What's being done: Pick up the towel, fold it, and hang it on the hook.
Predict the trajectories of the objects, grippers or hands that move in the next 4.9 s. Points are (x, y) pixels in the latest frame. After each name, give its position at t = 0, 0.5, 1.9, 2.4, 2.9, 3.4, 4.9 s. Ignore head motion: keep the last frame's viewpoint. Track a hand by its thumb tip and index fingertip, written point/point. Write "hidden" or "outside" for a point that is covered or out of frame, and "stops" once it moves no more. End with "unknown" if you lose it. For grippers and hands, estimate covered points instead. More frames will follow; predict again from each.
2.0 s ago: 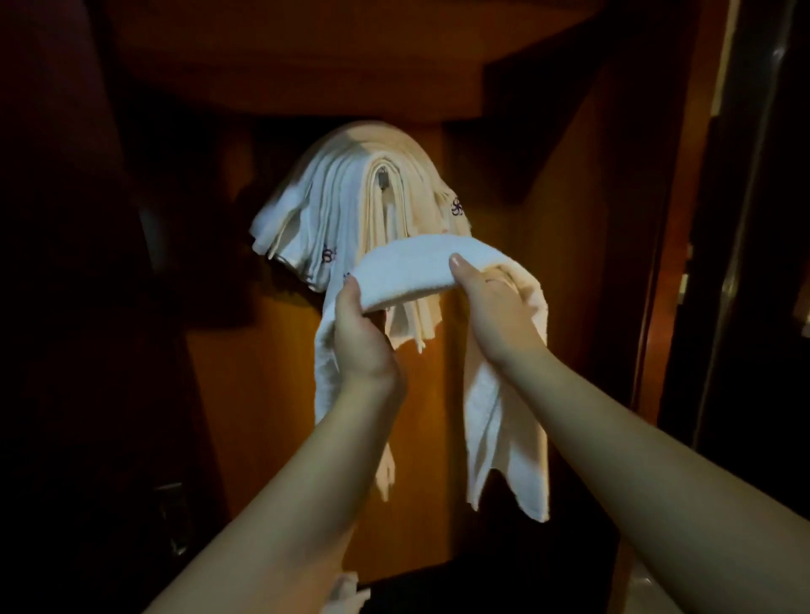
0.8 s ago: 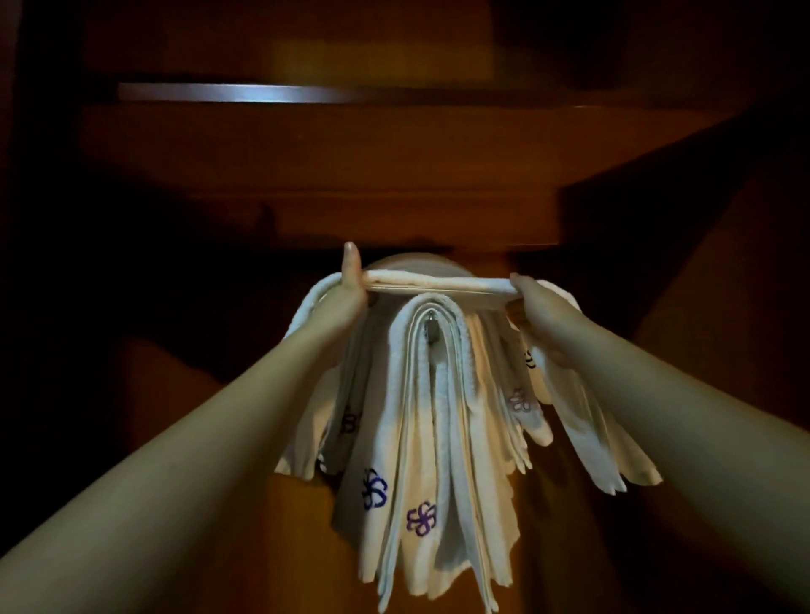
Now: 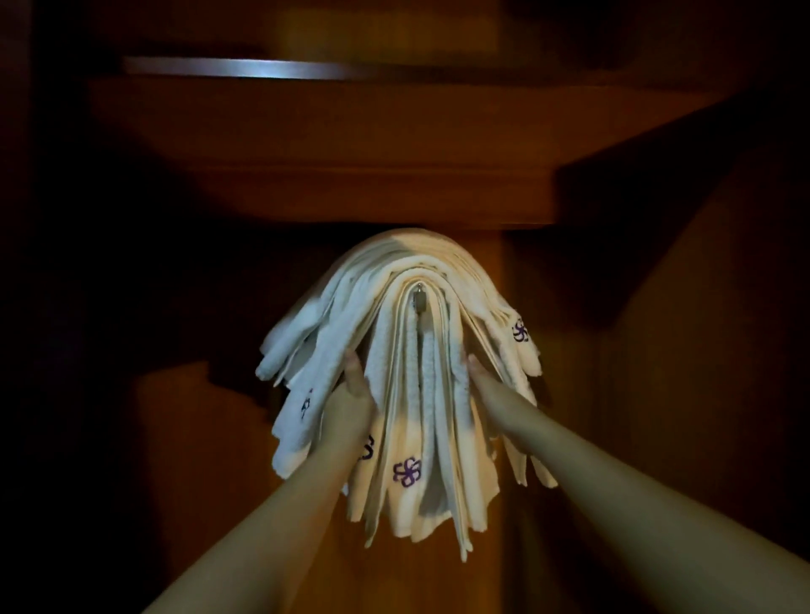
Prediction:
white hand towel: (418, 263) (185, 586) stops
left hand: (346, 345)/(377, 367) (389, 537)/(377, 515) unknown
right hand: (466, 352)/(460, 364) (475, 514)/(465, 527) unknown

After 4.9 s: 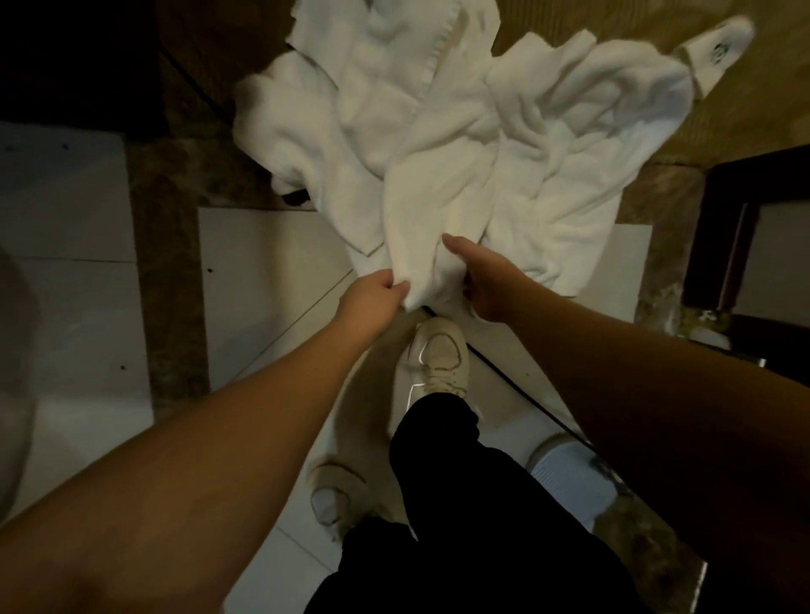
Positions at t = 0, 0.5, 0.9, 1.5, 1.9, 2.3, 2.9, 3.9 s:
white hand towel: (433, 196) (388, 355) hidden hidden hidden hidden hidden hidden
left hand: (404, 281)/(404, 291) (114, 384)/(290, 299) unknown

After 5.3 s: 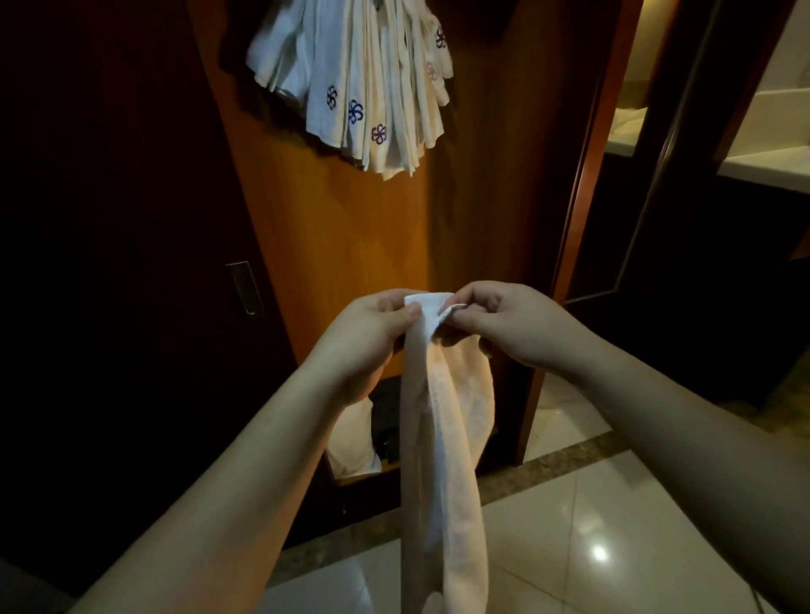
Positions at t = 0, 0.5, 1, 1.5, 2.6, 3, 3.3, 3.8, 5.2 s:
white hand towel: (445, 449) (441, 426) (416, 434) (380, 422) (409, 392) (444, 392) (435, 403) (439, 425) (464, 445)
left hand: (415, 303)/(432, 301) (417, 282)/(417, 282) (411, 306)/(407, 300) (348, 282)/(342, 276) (322, 252)/(318, 246) (331, 250)/(326, 238) (351, 259)/(339, 247) (374, 308)/(386, 315) (423, 322)/(464, 315)
right hand: (448, 312)/(440, 313) (419, 286)/(424, 291) (415, 298)/(413, 305) (464, 382)/(455, 377) (493, 259)/(491, 258) (525, 221)/(510, 222) (523, 280)/(493, 277) (493, 299)/(480, 300) (467, 332)/(442, 328)

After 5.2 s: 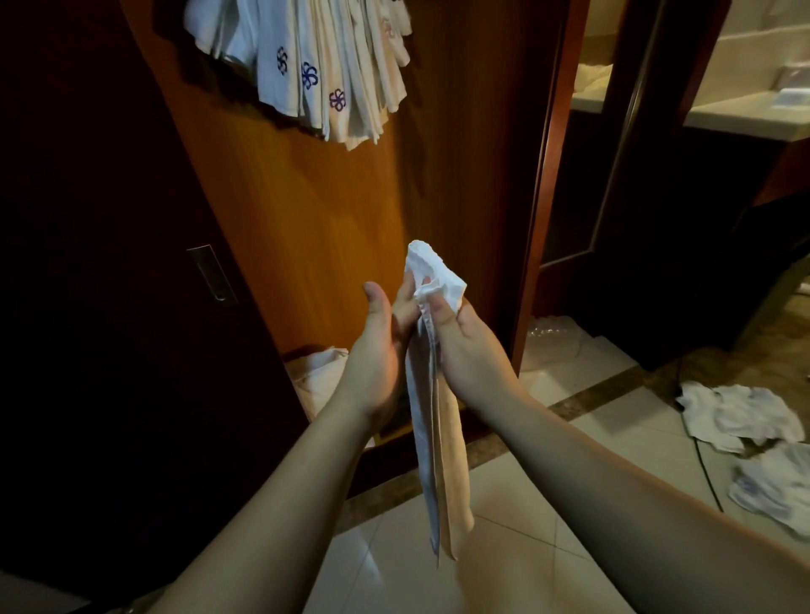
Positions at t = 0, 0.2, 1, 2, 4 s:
white hand towel: (439, 405) (446, 397) (448, 365) (446, 312) outside
left hand: (386, 284)/(432, 278) (408, 293)/(426, 274) (416, 265)/(406, 254) (409, 154)/(388, 174) outside/(366, 1)
right hand: (434, 293)/(411, 292) (451, 277)/(426, 278) (444, 219)/(425, 204) (445, 334)/(439, 337) outside

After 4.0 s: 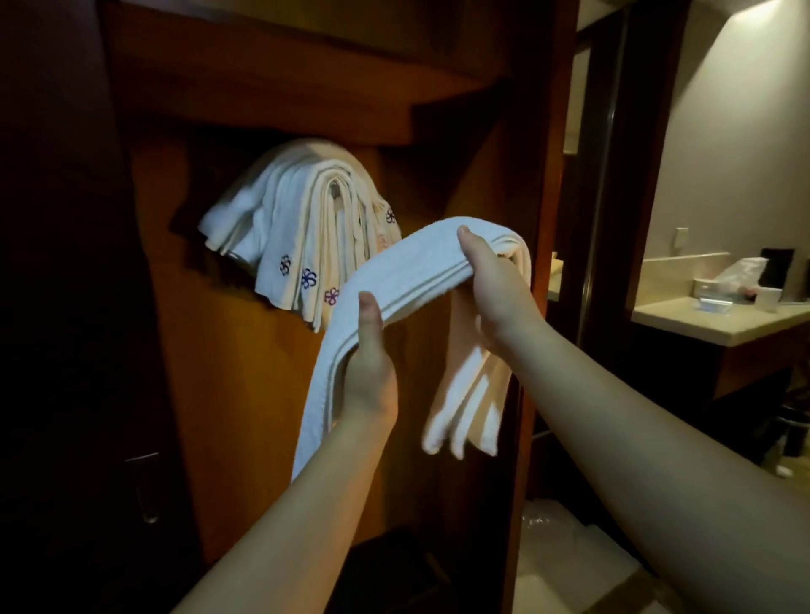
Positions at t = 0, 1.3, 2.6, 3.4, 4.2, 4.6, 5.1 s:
white hand towel: (411, 268) (334, 148) (331, 162) (281, 272) hidden hidden hidden
left hand: (360, 281)/(381, 272) (294, 124)/(313, 153) (288, 258)/(298, 273) (431, 492)/(423, 473) outside outside (743, 577)/(734, 579)
right hand: (457, 228)/(440, 250) (366, 125)/(363, 150) (366, 241)/(362, 254) (475, 509)/(485, 486) outside outside outside

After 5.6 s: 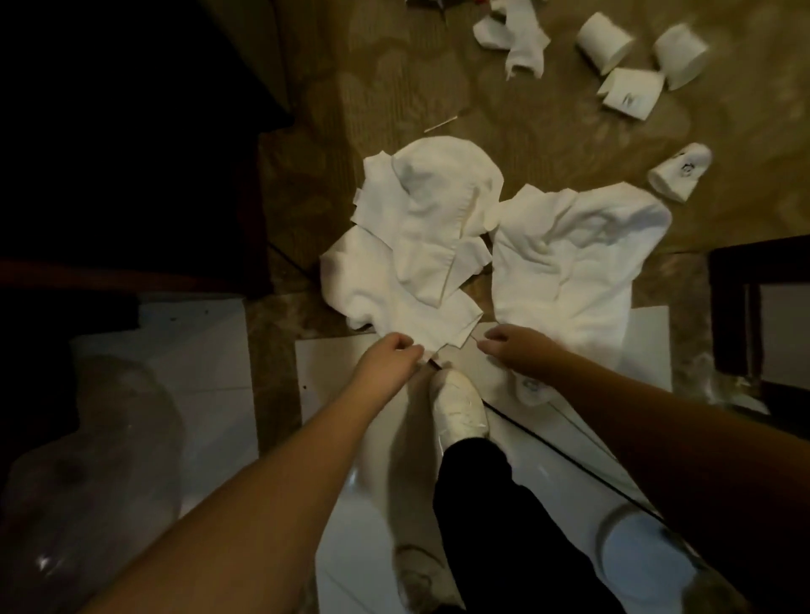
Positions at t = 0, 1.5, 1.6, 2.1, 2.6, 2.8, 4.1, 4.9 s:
white hand towel: (443, 209) (520, 310) (547, 426) hidden hidden hidden hidden hidden
left hand: (422, 347)/(416, 348) (519, 487)/(566, 491) unknown
right hand: (474, 345)/(483, 342) (591, 439)/(560, 459) outside unknown

